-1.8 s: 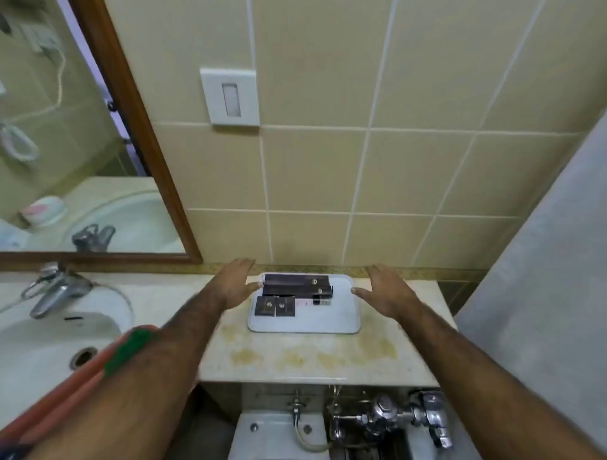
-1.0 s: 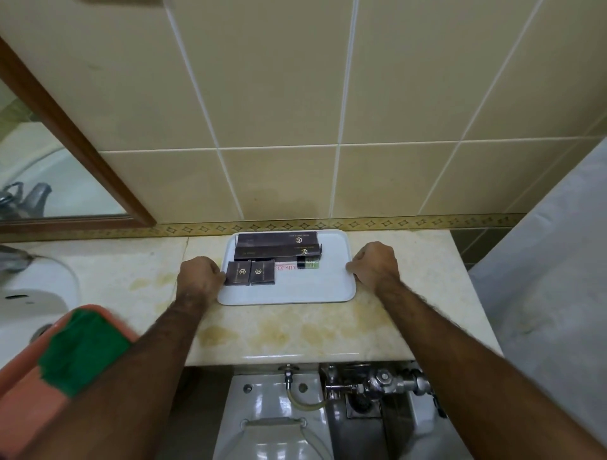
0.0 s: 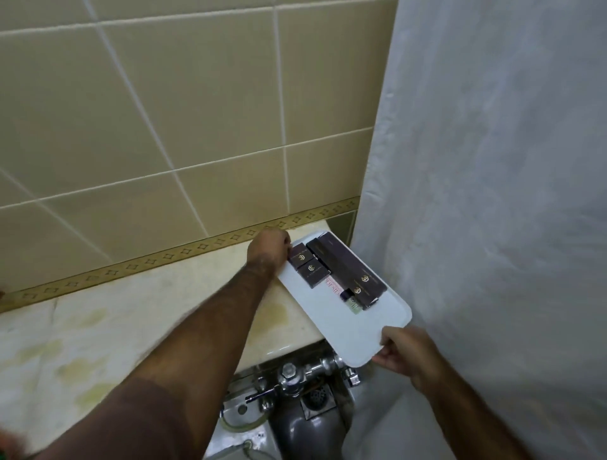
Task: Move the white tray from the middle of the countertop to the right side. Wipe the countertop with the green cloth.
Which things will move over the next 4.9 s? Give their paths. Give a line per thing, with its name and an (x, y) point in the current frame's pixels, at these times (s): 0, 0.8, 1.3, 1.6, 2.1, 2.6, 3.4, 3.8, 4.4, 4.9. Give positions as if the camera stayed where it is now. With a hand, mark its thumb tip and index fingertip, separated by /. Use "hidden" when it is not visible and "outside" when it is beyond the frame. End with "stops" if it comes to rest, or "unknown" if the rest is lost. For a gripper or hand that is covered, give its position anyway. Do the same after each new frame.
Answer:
white tray with toiletries: (340, 294) (327, 274) (320, 268) stops
green cloth: outside outside outside outside outside outside outside (74, 400) (78, 319) (60, 340)
left hand: (285, 245)/(288, 248) (270, 235)/(275, 229) (246, 249)/(231, 226) (77, 296)/(44, 264) outside outside outside (98, 368)/(88, 347) (114, 292)/(75, 292) (97, 306)/(56, 313)
right hand: (384, 348)/(381, 343) (344, 330)/(350, 330) (297, 264)/(313, 227) (150, 298)/(175, 239) outside outside (38, 351)/(37, 350) (126, 322)/(133, 314) (172, 295)/(176, 268) (176, 294)/(176, 267)

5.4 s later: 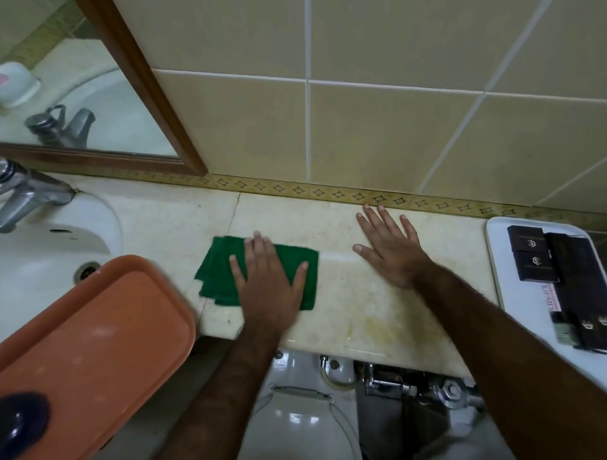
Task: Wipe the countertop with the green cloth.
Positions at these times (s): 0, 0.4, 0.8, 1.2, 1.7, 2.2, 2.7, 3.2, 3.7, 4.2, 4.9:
green cloth: (259, 273) (273, 300) (351, 321) (363, 297) (413, 322) (445, 322) (446, 346) (427, 329) (352, 288) (340, 296) (327, 292)
left hand: (305, 260)/(265, 237) (314, 308)/(286, 265) (346, 296)/(335, 261) (269, 266)/(250, 242) (268, 265)/(249, 242) (268, 267)/(248, 243) (268, 269)/(247, 244) (267, 267)/(248, 242) (267, 264)/(248, 241) (260, 262)/(256, 244) (290, 273)/(277, 267)
right hand: (358, 243)/(360, 213) (359, 244)/(361, 213) (376, 224)/(369, 213) (318, 291)/(330, 251) (380, 287)/(416, 267) (413, 287)/(440, 262) (426, 318)/(466, 308) (400, 297)/(432, 275) (309, 279)/(324, 244) (294, 305)/(294, 264) (354, 285)/(365, 280)

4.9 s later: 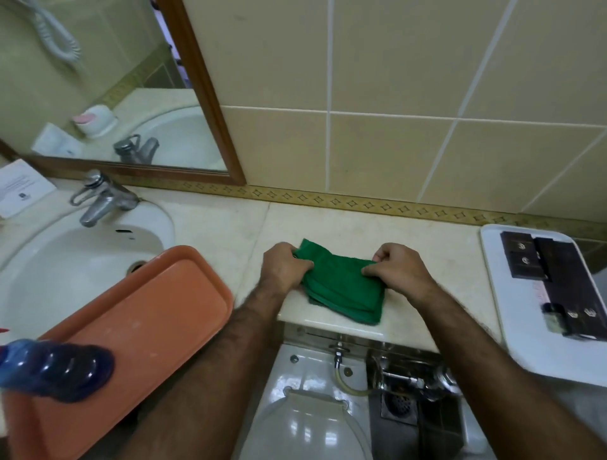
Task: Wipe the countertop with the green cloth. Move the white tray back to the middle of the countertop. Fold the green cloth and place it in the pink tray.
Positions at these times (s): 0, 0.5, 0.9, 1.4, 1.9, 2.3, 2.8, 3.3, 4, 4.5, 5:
white tray with toiletries: (546, 296) (546, 296) (546, 296) (546, 296) (541, 303) (527, 304) (419, 268) (388, 251) stops
green cloth: (341, 283) (244, 225) (259, 231) (256, 230) (256, 230) (256, 230) (256, 230) (256, 230) (263, 230) (262, 228) (192, 270)
left hand: (312, 262)/(301, 258) (217, 211)/(203, 208) (244, 224)/(238, 212) (408, 248)/(401, 214) (496, 244)/(492, 230) (478, 249)/(461, 234) (343, 268)/(340, 270) (319, 269)/(315, 269) (239, 216)/(219, 223) (235, 221)/(233, 222) (152, 252)/(153, 244)
right hand: (364, 271)/(374, 268) (270, 214)/(279, 213) (291, 230)/(286, 225) (477, 283)/(491, 264) (550, 362)/(601, 382) (569, 386)/(569, 398) (509, 297)/(509, 306) (458, 262)/(461, 268) (301, 217)/(298, 212) (275, 226)/(279, 221) (198, 278)/(205, 266)

